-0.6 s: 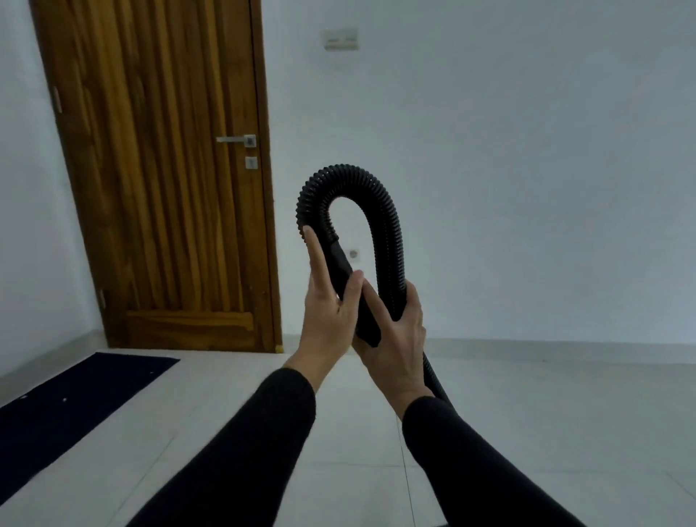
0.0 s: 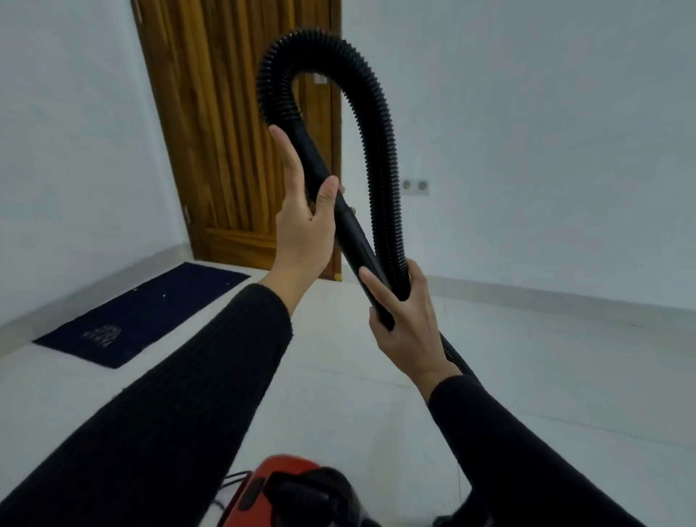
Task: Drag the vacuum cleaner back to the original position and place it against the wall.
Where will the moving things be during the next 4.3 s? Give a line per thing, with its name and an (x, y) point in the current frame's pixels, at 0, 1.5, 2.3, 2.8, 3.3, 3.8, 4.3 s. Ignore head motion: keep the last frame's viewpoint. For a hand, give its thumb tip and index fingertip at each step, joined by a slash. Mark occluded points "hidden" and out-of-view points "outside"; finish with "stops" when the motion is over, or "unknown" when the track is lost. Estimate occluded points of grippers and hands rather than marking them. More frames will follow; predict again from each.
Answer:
red and black canister vacuum cleaner: (299, 502) (299, 502) (299, 502) (299, 502) (299, 502) outside outside
black vacuum hose and wand: (386, 283) (272, 376) (262, 382) (257, 380) (240, 395) (247, 390) (246, 364)
left hand: (340, 167)/(276, 116) (285, 498)/(275, 448) (278, 513)/(254, 481) (268, 515)/(250, 491) (267, 512)/(254, 482) (293, 496)/(301, 476) (270, 489)/(277, 472)
right hand: (374, 305)/(364, 260) (255, 408)/(238, 367) (247, 411)/(228, 371) (241, 410)/(223, 370) (227, 425)/(205, 386) (231, 421)/(212, 381) (230, 395)/(210, 353)

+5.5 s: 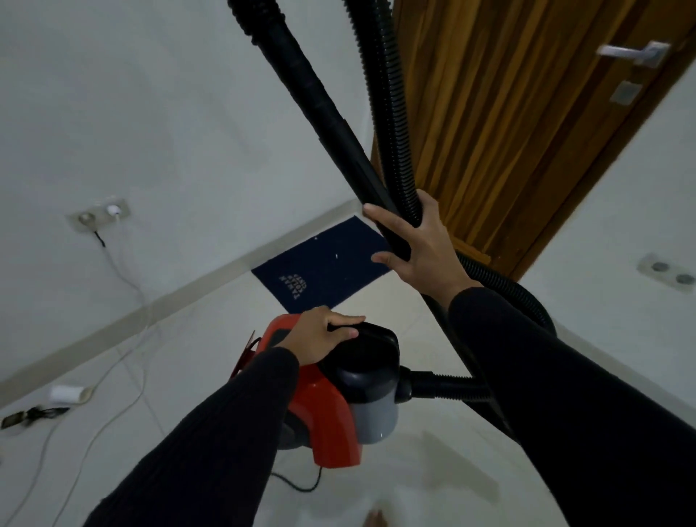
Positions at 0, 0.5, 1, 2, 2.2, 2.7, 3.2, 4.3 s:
red and black canister vacuum cleaner: (332, 386) (331, 222) (309, 165) (328, 210) (325, 222) (318, 231) (318, 234) hidden
black vacuum hose and wand: (400, 217) (369, 78) (344, 59) (335, 145) (329, 157) (314, 176) (311, 176) (371, 131)
left hand: (355, 330)/(363, 317) (340, 193)/(343, 182) (317, 149)/(317, 144) (327, 199)/(325, 194) (324, 211)/(321, 206) (316, 221)/(313, 216) (305, 205)/(300, 198) (368, 119)/(364, 101)
right hand: (373, 251)/(369, 199) (350, 111)/(345, 63) (329, 81)/(328, 44) (330, 151)/(325, 137) (324, 164)/(320, 151) (311, 182)/(304, 172) (309, 185)/(301, 174) (368, 128)/(378, 110)

